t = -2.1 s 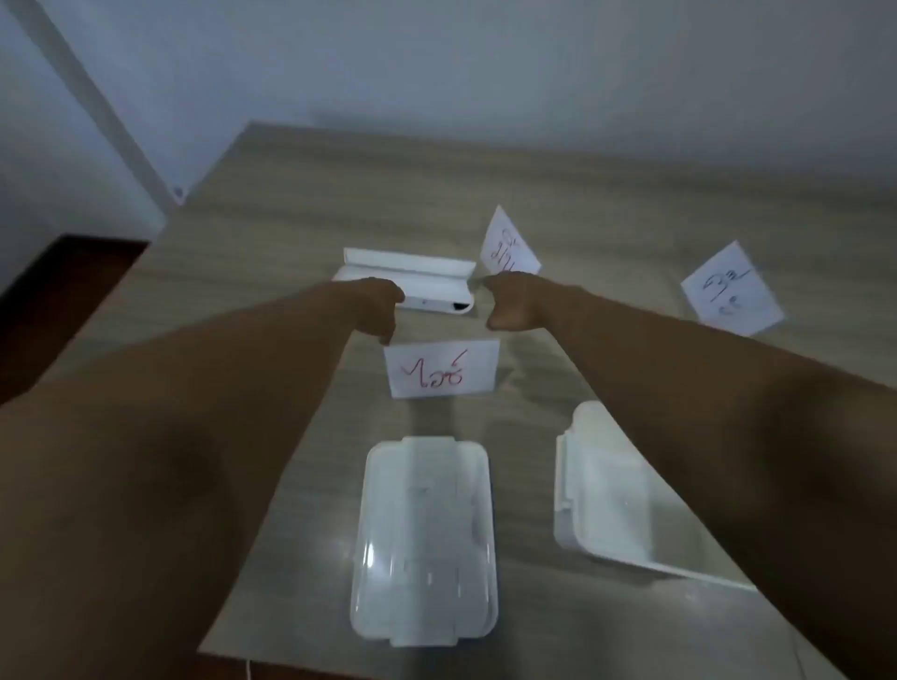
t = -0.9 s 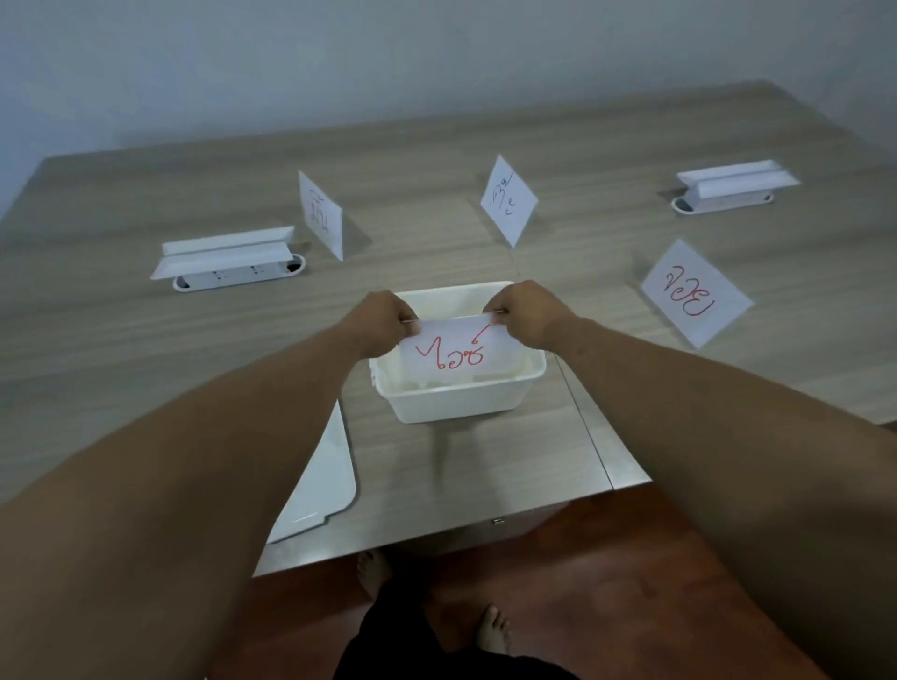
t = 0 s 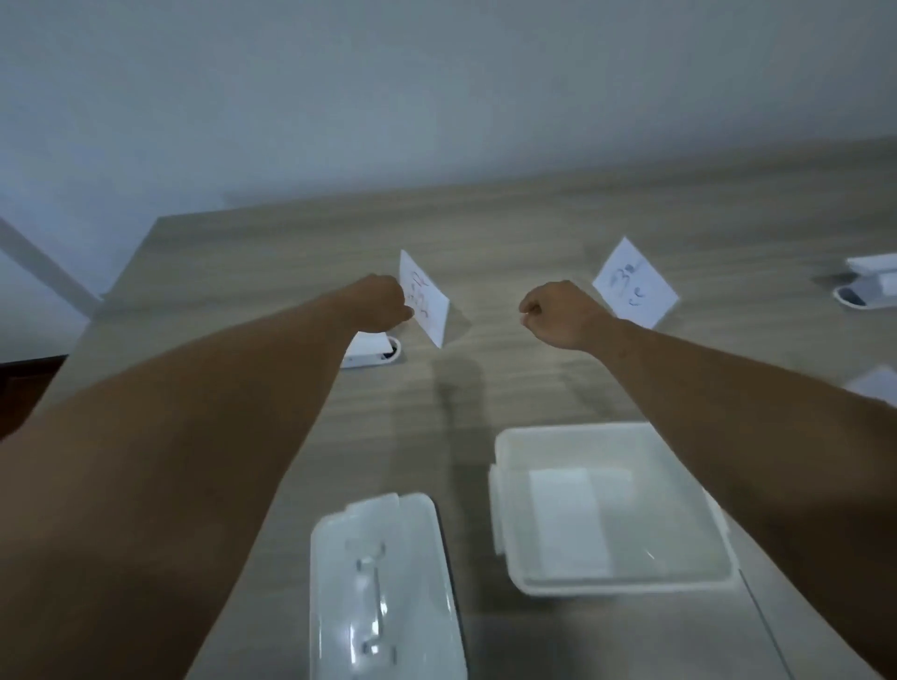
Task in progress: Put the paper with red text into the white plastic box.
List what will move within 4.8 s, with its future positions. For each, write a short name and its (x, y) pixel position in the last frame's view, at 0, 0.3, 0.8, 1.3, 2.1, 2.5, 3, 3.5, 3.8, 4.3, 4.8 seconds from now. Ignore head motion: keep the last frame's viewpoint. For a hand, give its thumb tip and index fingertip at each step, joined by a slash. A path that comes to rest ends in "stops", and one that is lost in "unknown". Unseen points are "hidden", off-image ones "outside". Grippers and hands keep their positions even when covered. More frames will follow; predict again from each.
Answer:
paper card with red text มิ้น: (423, 297) (421, 295) (443, 301) (590, 410) (595, 553) (595, 553) (595, 553) (595, 553) (595, 553) hidden hidden
paper card with red text จอย: (875, 384) (875, 384) (875, 384) (875, 384) (875, 384) (875, 384) (843, 429) (828, 388) (721, 371) (597, 517) (612, 562)
left hand: (412, 305)/(399, 305) (383, 268)/(375, 265) (407, 269)/(404, 242) (560, 378)/(552, 372) (563, 535)/(549, 540) (682, 416)/(656, 423) (889, 380)/(886, 353) (876, 362)/(851, 348) (734, 351)/(705, 346) (571, 509)/(558, 503) (564, 532)/(560, 536)
right hand: (528, 315)/(521, 312) (437, 285)/(447, 282) (476, 283)/(468, 284) (672, 387)/(656, 370) (670, 529)/(654, 529) (871, 463)/(848, 472) outside outside (841, 342)/(822, 335) (664, 496)/(652, 487) (671, 523)/(659, 522)

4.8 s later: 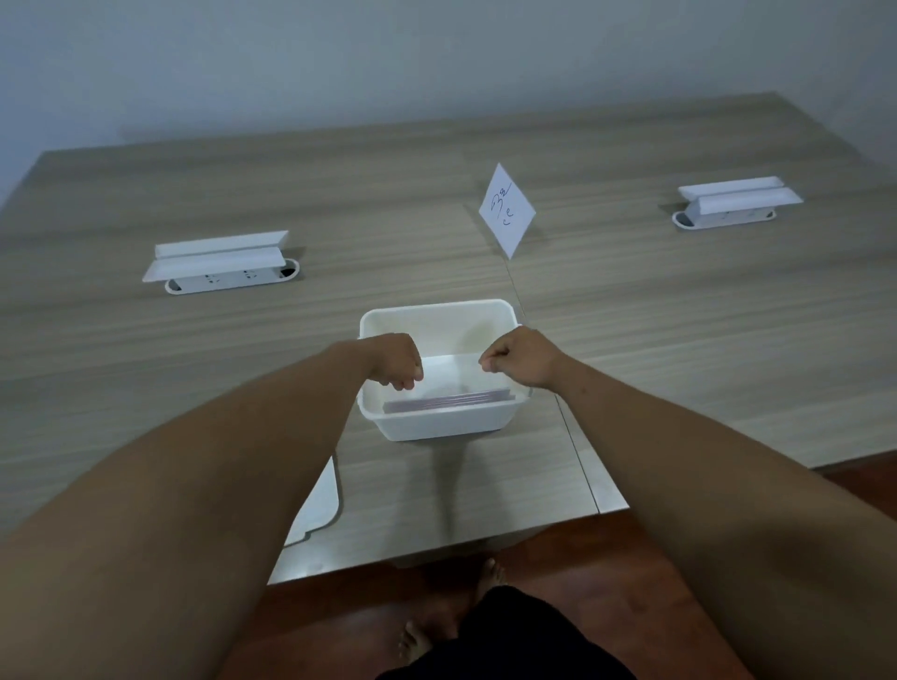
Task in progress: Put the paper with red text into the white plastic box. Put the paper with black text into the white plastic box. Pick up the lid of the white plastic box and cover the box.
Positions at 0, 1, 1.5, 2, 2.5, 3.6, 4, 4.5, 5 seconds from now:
paper card with black text: (506, 210) (500, 209) (441, 184) (448, 312) (443, 395) (432, 396) stops
white plastic box lid: (315, 505) (315, 505) (315, 505) (315, 505) (315, 505) (260, 461) (240, 396) (302, 199) (423, 157)
left hand: (409, 378)/(410, 387) (453, 198)/(441, 191) (419, 141)/(408, 135) (402, 287)/(400, 284) (400, 390)/(401, 396) (199, 456)/(196, 469) (176, 389)/(188, 395) (271, 279)/(265, 223) (338, 136)/(338, 140)
right hand: (490, 365)/(486, 369) (524, 215)/(526, 210) (493, 160)/(479, 153) (497, 282)/(485, 270) (489, 378)/(495, 387) (315, 425)/(318, 427) (299, 364)/(303, 368) (382, 198)/(390, 196) (522, 136)/(516, 161)

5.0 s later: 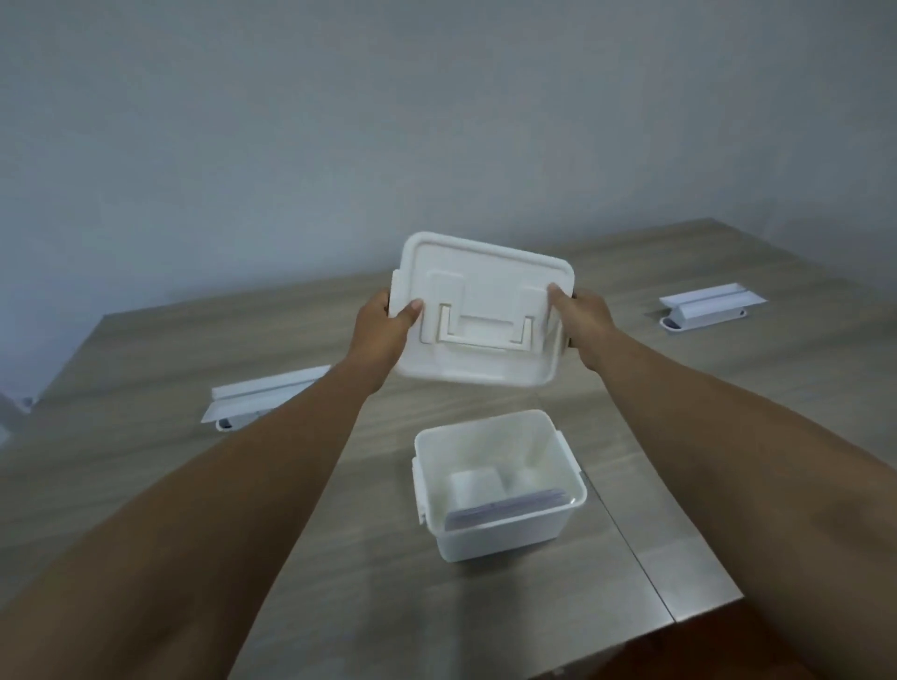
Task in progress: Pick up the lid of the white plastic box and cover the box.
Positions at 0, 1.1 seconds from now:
white plastic box lid: (484, 310) (488, 472)
left hand: (418, 300)/(413, 301) (430, 473)/(424, 486)
right hand: (550, 286)/(546, 302) (544, 420)/(553, 439)

